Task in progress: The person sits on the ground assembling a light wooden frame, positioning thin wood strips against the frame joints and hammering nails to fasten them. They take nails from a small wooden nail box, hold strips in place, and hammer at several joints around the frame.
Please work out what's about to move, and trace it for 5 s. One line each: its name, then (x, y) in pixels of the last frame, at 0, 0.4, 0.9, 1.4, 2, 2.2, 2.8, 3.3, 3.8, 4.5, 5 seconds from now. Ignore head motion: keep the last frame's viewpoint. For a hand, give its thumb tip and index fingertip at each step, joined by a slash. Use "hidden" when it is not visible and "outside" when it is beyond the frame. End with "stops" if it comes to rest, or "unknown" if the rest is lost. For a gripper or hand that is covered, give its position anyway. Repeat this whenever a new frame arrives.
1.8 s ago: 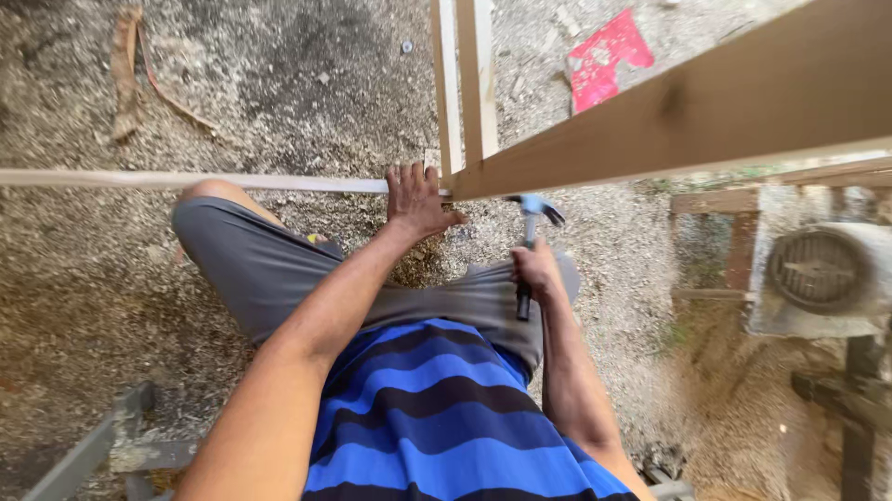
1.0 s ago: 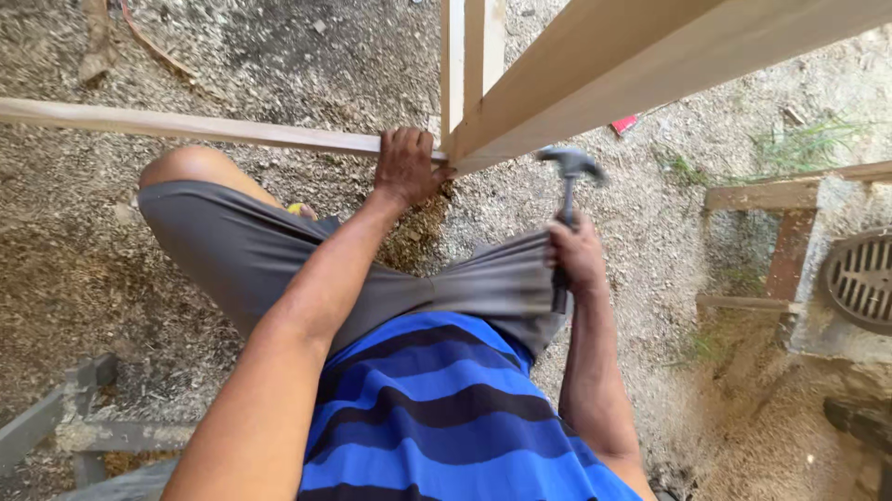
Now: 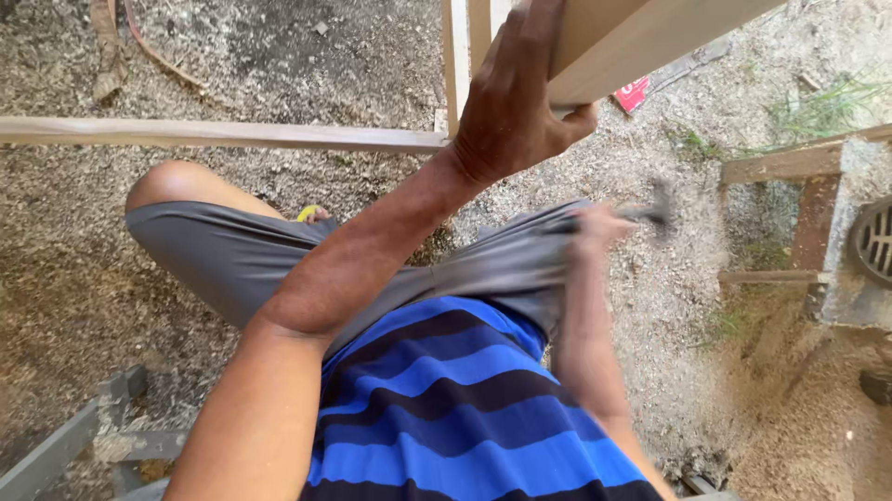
claw hammer: (630, 216) (657, 222) (642, 212) (550, 194) (638, 207) (513, 200) (520, 194) (512, 197) (545, 195) (559, 185) (509, 200)
long thin wood strip: (220, 134) (220, 134) (220, 134) (220, 134) (203, 133) (208, 132) (203, 134) (190, 135) stops
left hand: (586, 91)/outside (577, 94)/outside (565, 94)/outside (448, 161)/(434, 73) (471, 159)/(420, 133) (470, 155)/(423, 131) (469, 148)/(425, 131) (613, 83)/outside (597, 88)/outside (581, 83)/outside (554, 114)/outside
right hand: (583, 196)/(590, 197) (603, 192)/(608, 196) (586, 186)/(596, 187) (521, 201)/(528, 198) (588, 187)/(593, 187) (514, 219)/(520, 216) (500, 216)/(514, 207) (499, 208)/(510, 204) (533, 202)/(544, 202) (541, 197)/(547, 192) (501, 210)/(511, 207)

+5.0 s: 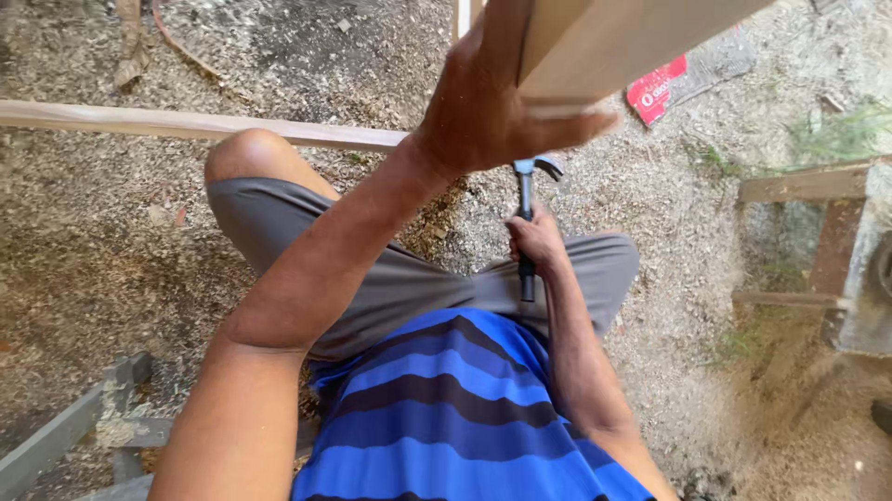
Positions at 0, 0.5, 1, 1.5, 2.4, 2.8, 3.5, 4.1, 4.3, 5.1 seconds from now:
claw hammer: (524, 207) (698, 232) (647, 217) (642, 215) (526, 205) (533, 206) (528, 203) (519, 224) (491, 230) (425, 126)
long thin wood strip: (206, 125) (242, 126) (241, 128) (246, 128) (241, 128) (210, 128) stops
left hand: (585, 123)/outside (475, 177)/(414, 112) (475, 165)/(428, 131) (478, 161)/(430, 134) (486, 161)/(448, 107) (652, 112)/outside (630, 102)/outside (630, 93)/outside (643, 91)/outside outside
right hand: (515, 217)/(525, 214) (642, 209)/(646, 213) (588, 201)/(589, 205) (585, 201)/(588, 200) (505, 216)/(519, 210) (505, 210)/(517, 208) (506, 214)/(517, 207) (497, 228)/(505, 233) (475, 238)/(484, 241) (397, 134)/(408, 137)

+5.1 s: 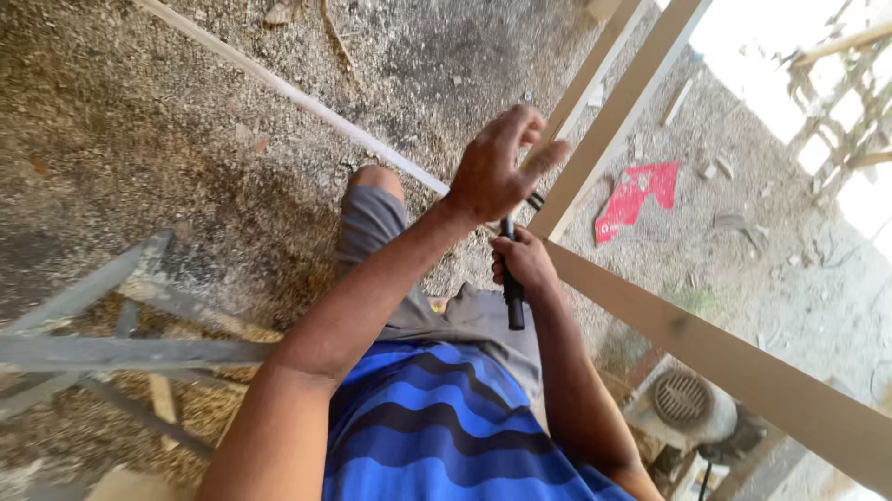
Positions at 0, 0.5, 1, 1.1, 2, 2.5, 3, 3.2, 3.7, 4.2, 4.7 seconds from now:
claw hammer: (509, 244) (569, 189) (735, 64) (734, 30) (757, 34) outside outside outside outside outside outside
left hand: (558, 154)/(537, 139) (487, 187)/(476, 187) (590, 90)/(567, 90) (609, 67)/(584, 64) outside outside outside outside outside outside outside
right hand: (493, 239)/(496, 241) (559, 188)/(557, 204) (713, 48)/(710, 78) (720, 3)/(715, 40) (739, 10)/(729, 30) outside/(700, 12) outside outside outside outside outside

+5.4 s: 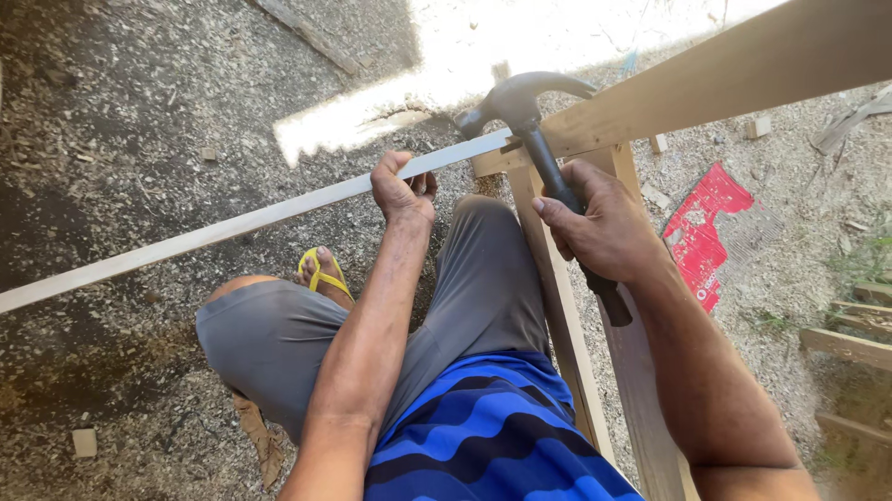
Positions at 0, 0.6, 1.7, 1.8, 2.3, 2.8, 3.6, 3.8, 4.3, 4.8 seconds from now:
claw hammer: (551, 174) (592, 181) (664, 168) (683, 157) (677, 171) (702, 166) (686, 171) (588, 178) (679, 165) (665, 171)
long thin wood strip: (254, 218) (260, 228) (271, 226) (268, 227) (265, 230) (258, 229) (263, 227) (256, 229) (246, 233) (241, 237)
left hand: (406, 157)/(400, 162) (408, 160)/(409, 166) (487, 134)/(481, 140) (489, 134)/(482, 140) (491, 132)/(490, 135) (486, 157)/(479, 142) (478, 134)/(473, 143) (476, 136)/(470, 143) (474, 140)/(471, 143) (480, 140)/(477, 142)
right hand: (536, 199)/(547, 201) (579, 222)/(595, 209) (624, 162)/(629, 164) (629, 149)/(635, 148) (631, 151)/(640, 143) (649, 150)/(659, 152) (643, 164)/(650, 160) (591, 176)/(600, 175) (629, 151)/(636, 156) (620, 163)/(626, 164)

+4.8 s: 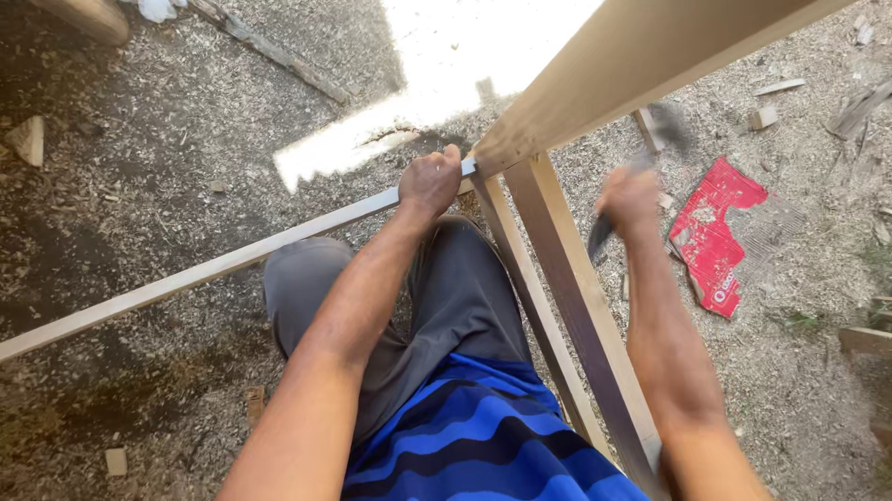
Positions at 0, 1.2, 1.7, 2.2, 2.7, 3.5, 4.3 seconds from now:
claw hammer: (638, 167) (570, 194) (574, 186) (625, 229) (657, 348) outside outside
long thin wood strip: (237, 259) (182, 286) (182, 286) (182, 286) (182, 286) hidden hidden
right hand: (593, 163)/(600, 163) (565, 192)/(575, 190) (555, 207)/(565, 202) (578, 225)/(595, 221) (623, 354)/(628, 357) outside outside

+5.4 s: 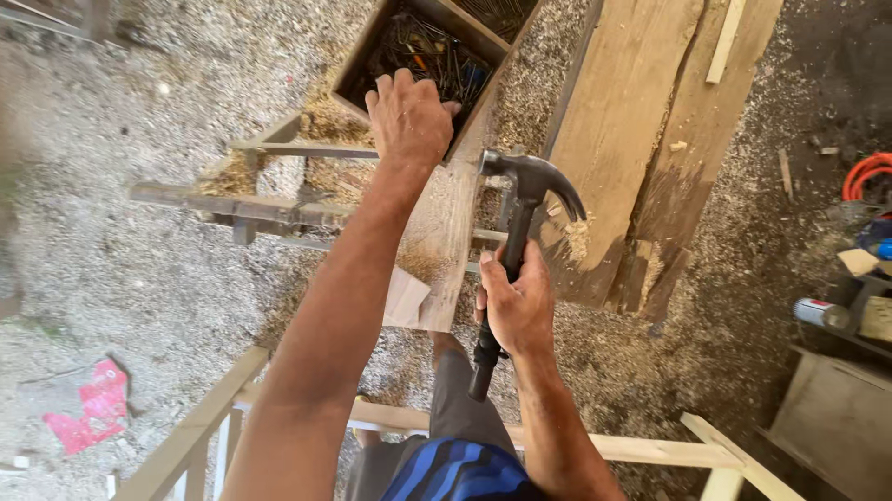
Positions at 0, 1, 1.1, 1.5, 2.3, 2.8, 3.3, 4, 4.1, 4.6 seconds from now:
claw hammer: (514, 248) (534, 235) (535, 233) (533, 231) (535, 240) (504, 232) (493, 251) outside outside (211, 460)
small metal nails: hidden hidden hidden hidden (417, 94) hidden hidden (197, 455) (192, 466) hidden
left hand: (453, 101)/(429, 106) (452, 72)/(420, 58) (454, 83)/(433, 72) (440, 89)/(435, 93) (410, 61)/(424, 49) (434, 104)/(430, 106) (387, 78)/(388, 87) (198, 459)/(199, 444) (185, 469)/(201, 457) (186, 486)/(204, 473)
right hand: (473, 257)/(485, 261) (506, 241)/(518, 244) (508, 240)/(520, 243) (507, 239)/(518, 244) (507, 245)/(519, 247) (480, 241)/(493, 242) (455, 261)/(473, 260) outside outside (202, 490)/(215, 463)

